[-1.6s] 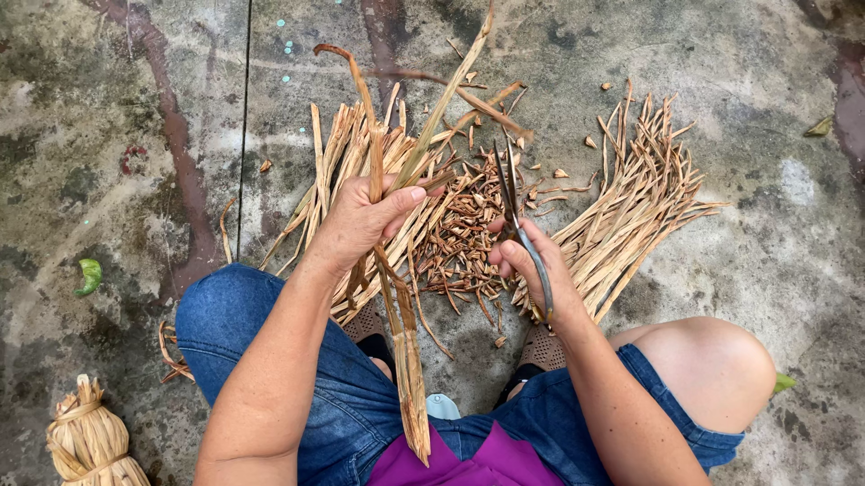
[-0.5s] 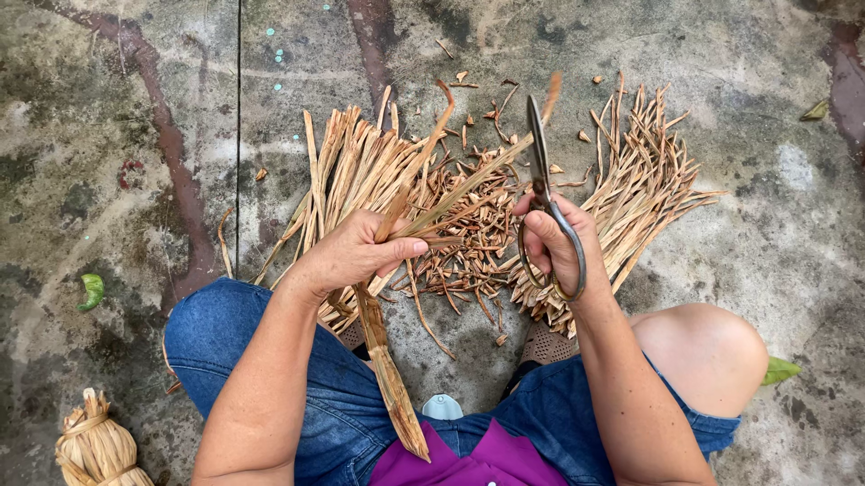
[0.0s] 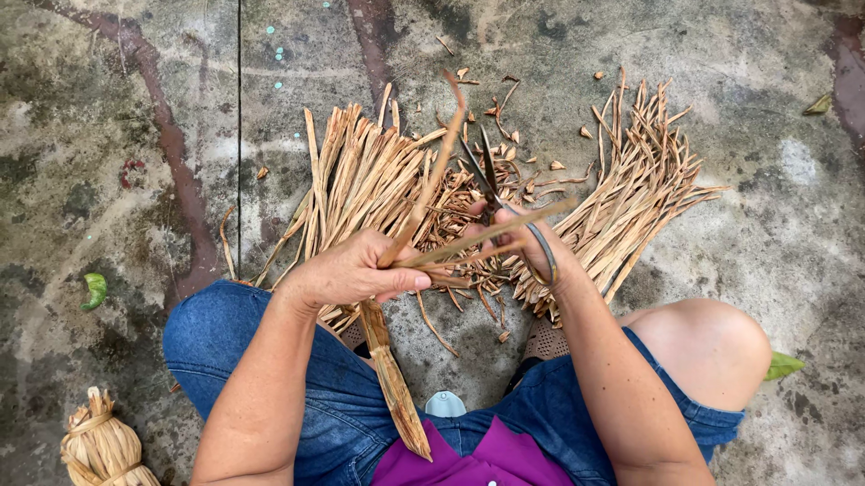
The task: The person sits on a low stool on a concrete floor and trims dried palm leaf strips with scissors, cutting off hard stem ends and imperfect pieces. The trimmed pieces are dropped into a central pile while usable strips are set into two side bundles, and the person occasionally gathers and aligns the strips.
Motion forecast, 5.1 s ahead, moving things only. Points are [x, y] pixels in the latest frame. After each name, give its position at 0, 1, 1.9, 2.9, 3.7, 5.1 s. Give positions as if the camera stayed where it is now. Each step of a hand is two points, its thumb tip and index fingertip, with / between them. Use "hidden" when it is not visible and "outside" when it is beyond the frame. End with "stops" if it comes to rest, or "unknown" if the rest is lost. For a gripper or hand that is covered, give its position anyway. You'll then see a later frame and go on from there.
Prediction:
metal scissors: [496, 205] [453, 223] outside [623, 377] [628, 368] [707, 213]
small bunch of long dried strips: [372, 283] [434, 242] [588, 234] hidden hidden hidden
left hand: [426, 284]/[397, 298] [435, 193]/[426, 146] [588, 263]/[573, 230] [586, 299]/[533, 244] [377, 269]/[362, 256] [438, 260]/[441, 253]
right hand: [496, 215]/[474, 211] [416, 262]/[430, 226] outside [605, 342]/[625, 342] [622, 332]/[636, 332] [670, 240]/[688, 208]

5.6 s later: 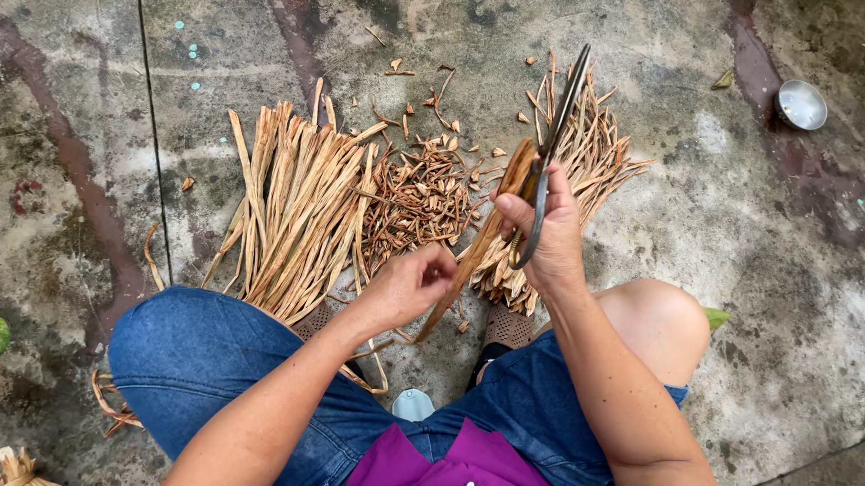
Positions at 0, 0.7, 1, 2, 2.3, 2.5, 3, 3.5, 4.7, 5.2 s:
metal scissors: [545, 162] [495, 191] [497, 186] [452, 230] [447, 228] [445, 229] [480, 197] [491, 192] [492, 179] [465, 206]
bunch of brown dried strips: [473, 254] [445, 240] [440, 233] [409, 237] [410, 239] [411, 239] [307, 175] [335, 269] [421, 259] [411, 257]
left hand: [449, 283]/[447, 274] [455, 227]/[451, 213] [454, 226]/[452, 203] [416, 205]/[418, 197] [425, 209]/[423, 216] [426, 210]/[421, 222] [334, 144]/[331, 141] [357, 252]/[352, 257] [436, 270]/[434, 268] [438, 246]/[437, 234]
right hand: [501, 197]/[525, 167] [464, 227]/[482, 183] [467, 220]/[480, 180] [427, 270]/[448, 203] [421, 269]/[442, 203] [420, 270]/[440, 211] [459, 217]/[454, 210] [474, 209]/[466, 205] [457, 215]/[467, 182] [434, 250]/[444, 209]

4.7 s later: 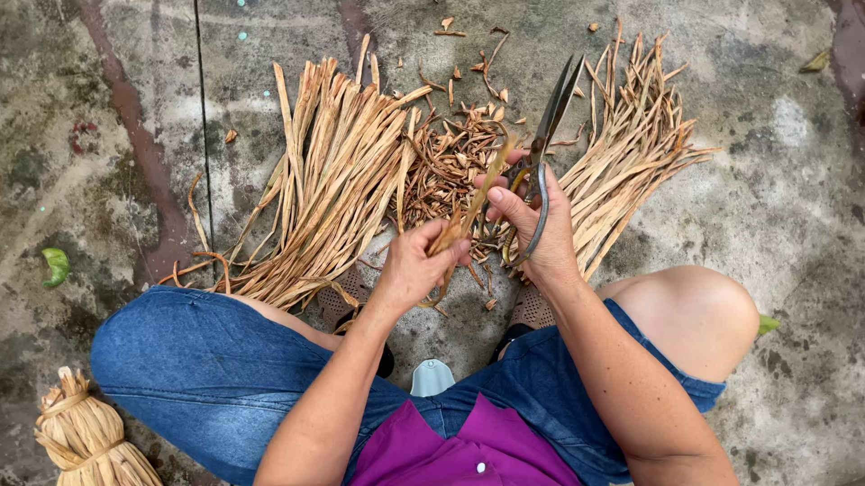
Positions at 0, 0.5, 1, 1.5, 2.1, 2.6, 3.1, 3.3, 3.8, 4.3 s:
metal scissors: [537, 155] [505, 181] [469, 226] [475, 213] [544, 189] [536, 185] [513, 169] [490, 220] [454, 268] [480, 228]
bunch of brown dried strips: [453, 232] [444, 229] [418, 229] [417, 217] [401, 198] [439, 175] [463, 242] [389, 221] [395, 215] [421, 233]
left hand: [467, 245]/[465, 242] [473, 220]/[472, 208] [435, 200]/[430, 194] [442, 199]/[445, 187] [416, 193]/[410, 198] [464, 176]/[467, 169] [470, 250]/[482, 234] [407, 190]/[411, 167] [408, 183]/[418, 166] [439, 208]/[447, 201]
right hand: [495, 190]/[509, 157] [468, 224]/[483, 182] [443, 262]/[471, 200] [453, 239]/[466, 212] [519, 207]/[517, 197] [505, 199]/[518, 183] [479, 199]/[494, 168] [459, 249]/[470, 209] [446, 298]/[446, 250] [455, 264]/[477, 204]

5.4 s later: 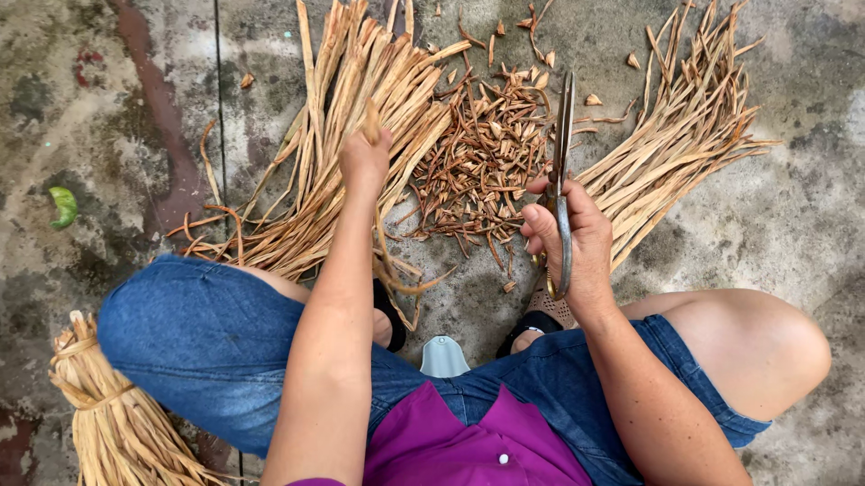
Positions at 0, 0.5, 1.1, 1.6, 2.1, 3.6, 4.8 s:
metal scissors: [558, 189] [553, 196] [552, 143] [508, 232] [506, 200] [515, 208] [549, 179]
bunch of brown dried strips: [372, 155] [392, 211] [463, 201] [452, 169] [467, 170] [458, 182] [478, 197]
left hand: [391, 124]/[391, 136] [407, 205]/[393, 192] [480, 204]/[475, 196] [467, 149]/[464, 124] [481, 143]/[468, 143] [486, 174]/[478, 177] [504, 200]/[516, 175]
right hand: [525, 207]/[532, 188] [523, 212]/[529, 195] [512, 157]/[515, 147] [465, 245]/[466, 194] [480, 216]/[489, 184] [479, 241]/[513, 186] [501, 205]/[531, 168]

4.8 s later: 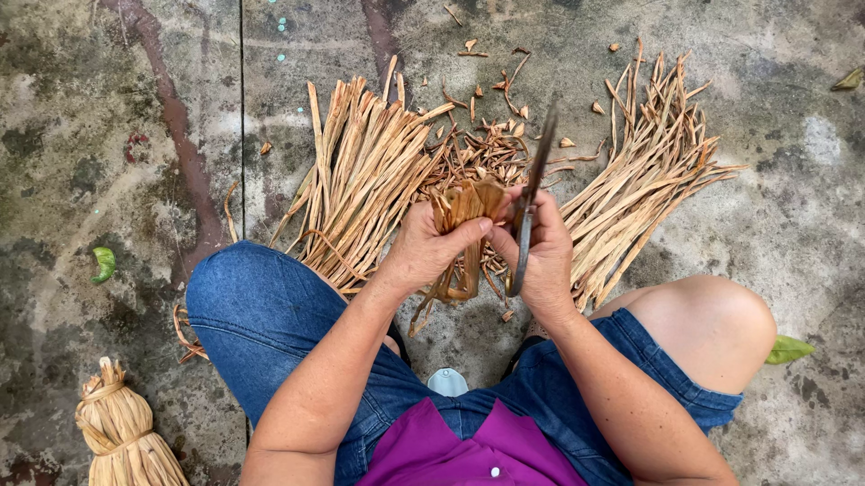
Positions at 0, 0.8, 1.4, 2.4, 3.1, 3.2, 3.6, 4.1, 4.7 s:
metal scissors: [526, 203] [494, 224] [491, 216] [555, 212] [534, 214] [529, 206] [534, 167] [520, 183] [502, 207]
bunch of brown dried strips: [464, 223] [443, 212] [444, 213] [353, 206] [348, 212] [357, 199] [409, 226] [447, 230] [425, 208]
left hand: [486, 222]/[496, 201] [461, 192]/[462, 187] [465, 196]/[467, 192] [373, 191]/[370, 201] [368, 210]/[360, 197] [372, 204]/[364, 188] [419, 245]/[419, 241] [455, 245]/[455, 240] [444, 176]/[438, 163]
right hand: [485, 229]/[508, 195] [462, 254]/[493, 197] [465, 247]/[482, 204] [533, 225]/[528, 221] [511, 223]/[510, 220] [506, 215]/[505, 211] [493, 185]/[507, 170] [473, 213]/[491, 176] [461, 229]/[475, 197]

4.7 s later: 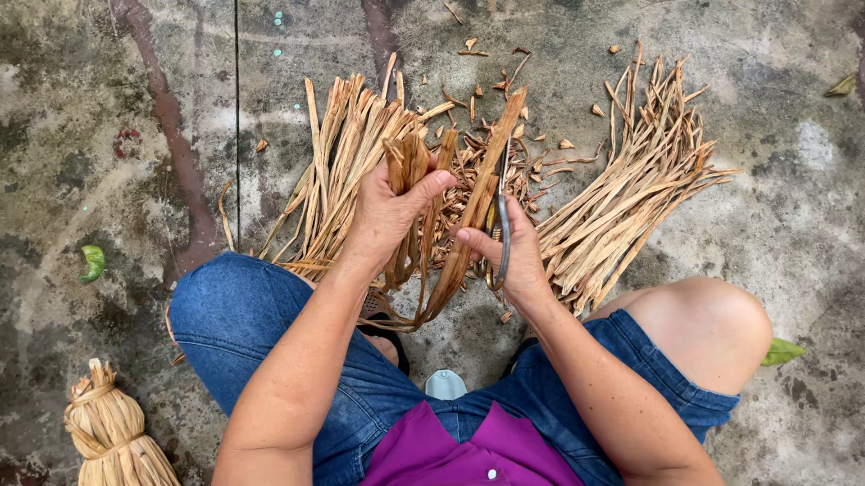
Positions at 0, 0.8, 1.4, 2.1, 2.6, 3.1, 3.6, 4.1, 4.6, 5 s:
metal scissors: [503, 209] [525, 193] [515, 218] [488, 227] [528, 205] [517, 217] [547, 201] [515, 222] [492, 223] [519, 207]
bunch of brown dried strips: [426, 209] [446, 215] [435, 211] [438, 213] [441, 222] [454, 225] [459, 230] [449, 221] stops
left hand: [446, 178]/[439, 165] [470, 212]/[470, 201] [462, 197]/[461, 180] [467, 205]/[466, 187] [471, 211]/[471, 197] [485, 225]/[473, 195] [486, 234]/[488, 215] [471, 213]/[463, 194] [468, 212]/[463, 197] [470, 214]/[467, 200]
right hand: [462, 231]/[475, 198] [479, 238]/[490, 182] [478, 236]/[500, 186] [462, 258]/[475, 216] [479, 238]/[502, 201] [473, 240]/[494, 206] [496, 226]/[528, 186] [477, 238]/[501, 191] [464, 247]/[483, 209] [476, 235]/[497, 202]

